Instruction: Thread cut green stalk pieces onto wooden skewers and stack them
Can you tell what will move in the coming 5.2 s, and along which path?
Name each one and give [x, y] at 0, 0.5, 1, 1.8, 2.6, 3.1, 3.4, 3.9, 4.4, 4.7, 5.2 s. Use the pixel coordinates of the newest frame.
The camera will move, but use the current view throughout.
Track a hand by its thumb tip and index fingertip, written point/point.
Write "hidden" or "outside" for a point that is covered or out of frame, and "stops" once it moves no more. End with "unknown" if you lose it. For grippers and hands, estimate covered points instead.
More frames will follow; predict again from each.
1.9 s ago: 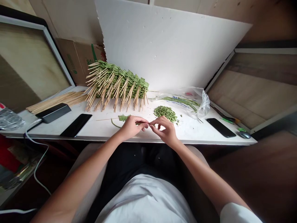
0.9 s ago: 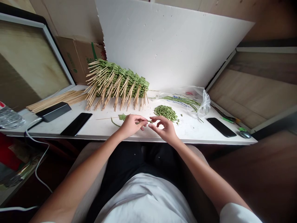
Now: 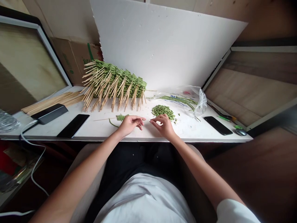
long green stalk: [117, 126] [121, 127] [121, 126] [123, 126] [123, 127] [124, 127] [126, 128] [124, 128] [136, 125] [137, 126] [138, 124]
left hand: [145, 119]/[145, 123] [147, 125]/[149, 117] [148, 123]/[147, 124] [147, 121]/[146, 124] [148, 126]/[147, 120] [149, 127]/[148, 127] [150, 129]/[150, 131] [145, 124]/[148, 121] [146, 123]/[146, 124] [149, 124]/[149, 126] [147, 120]/[148, 123]
right hand: [150, 122]/[150, 122] [147, 127]/[145, 126] [149, 124]/[147, 123] [154, 119]/[154, 119] [151, 123]/[149, 119] [148, 127]/[146, 127] [149, 125]/[150, 128] [152, 121]/[152, 122] [151, 122]/[149, 121] [148, 124]/[148, 125] [151, 121]/[151, 122]

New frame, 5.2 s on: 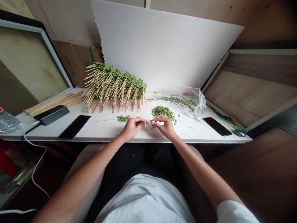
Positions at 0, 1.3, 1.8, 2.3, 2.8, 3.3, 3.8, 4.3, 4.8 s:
long green stalk: [138, 125] [143, 128] [141, 124] [146, 123] [146, 126] [139, 123] [144, 124] [146, 125] [140, 124]
left hand: [147, 121]/[148, 124] [150, 126]/[150, 132] [144, 123]/[148, 121] [147, 125]/[148, 122] [149, 125]/[150, 129] [147, 123]/[146, 124] [146, 125]/[147, 120] [147, 124]/[148, 126] [148, 123]/[148, 125]

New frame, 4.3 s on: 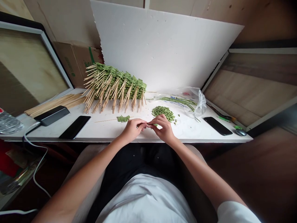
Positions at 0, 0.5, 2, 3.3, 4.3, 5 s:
long green stalk: [146, 125] [141, 124] [146, 124] [145, 125] [147, 126] [140, 121]
left hand: [147, 124]/[148, 126] [148, 123]/[148, 125] [147, 124]/[148, 123] [148, 126]/[149, 119] [150, 126]/[148, 129] [144, 118]/[144, 120]
right hand: [148, 126]/[148, 125] [152, 121]/[152, 121] [148, 125]/[147, 123] [149, 123]/[148, 124] [149, 125]/[148, 128] [152, 121]/[152, 121]

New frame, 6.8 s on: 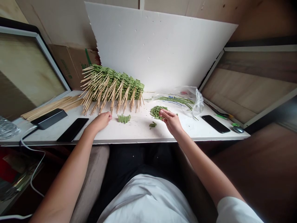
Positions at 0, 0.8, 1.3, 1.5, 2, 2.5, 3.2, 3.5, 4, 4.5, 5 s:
wooden skewer with green pieces: [123, 119] [147, 114] [146, 114] [146, 114] [147, 114] [147, 114] [150, 116] [146, 112] [144, 112] [144, 110] [147, 114]
short green stalk piece: [161, 113] [165, 107] [163, 108] [163, 108] [163, 110] [163, 110] [161, 113] hidden hidden hidden hidden
short green stalk piece: hidden hidden hidden hidden hidden hidden hidden hidden [153, 125] [156, 116] [165, 106]
left hand: [111, 119]/[111, 120] [132, 117]/[132, 118] [133, 118]/[132, 119] [133, 118]/[133, 119] [132, 118]/[132, 119] [133, 118]/[133, 119] [136, 120]/[136, 121] [133, 117]/[133, 118] [131, 116]/[131, 117] [130, 115]/[130, 116] [133, 118]/[133, 118]
right hand: [160, 111]/[160, 110] [166, 107]/[163, 106] [165, 109]/[164, 106] [165, 108]/[165, 106] [164, 110]/[165, 108] [166, 108]/[166, 107] [161, 112]/[161, 110] [162, 110]/[160, 109] [152, 126]/[152, 125] [156, 116]/[155, 115] [167, 108]/[165, 106]

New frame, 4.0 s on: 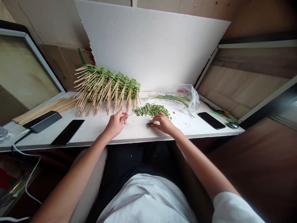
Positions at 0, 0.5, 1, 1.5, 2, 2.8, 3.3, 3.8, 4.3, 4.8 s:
short green stalk piece: [149, 124] [152, 114] [161, 105] [160, 106] [158, 109] [156, 111] hidden hidden hidden hidden
right hand: [149, 125]/[148, 123] [153, 115]/[152, 114] [162, 106]/[161, 105] [162, 106]/[160, 106] [160, 108]/[160, 107] [157, 110]/[158, 109] [161, 107]/[156, 108] [149, 123]/[149, 122] stops

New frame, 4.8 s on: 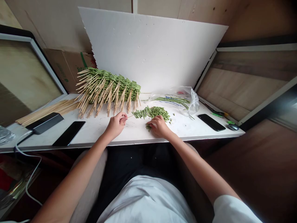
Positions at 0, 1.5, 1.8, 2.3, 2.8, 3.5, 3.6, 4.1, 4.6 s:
short green stalk piece: [148, 125] [158, 109] [159, 109] [158, 109] [158, 111] [156, 113] [156, 114] hidden hidden
left hand: [126, 118]/[126, 119] [129, 119]/[131, 119] [129, 119]/[131, 119] [129, 120]/[132, 120] [129, 120]/[132, 120] [128, 120]/[132, 121] [127, 121]/[132, 122] [128, 120]/[132, 122] [126, 118]/[129, 118]
right hand: [151, 124]/[147, 124] [160, 109]/[159, 108] [160, 110]/[160, 109] [160, 110]/[160, 109] [159, 110]/[159, 110] [158, 111]/[158, 113] [157, 112]/[157, 113] [155, 114]/[155, 114] [148, 123]/[151, 124]

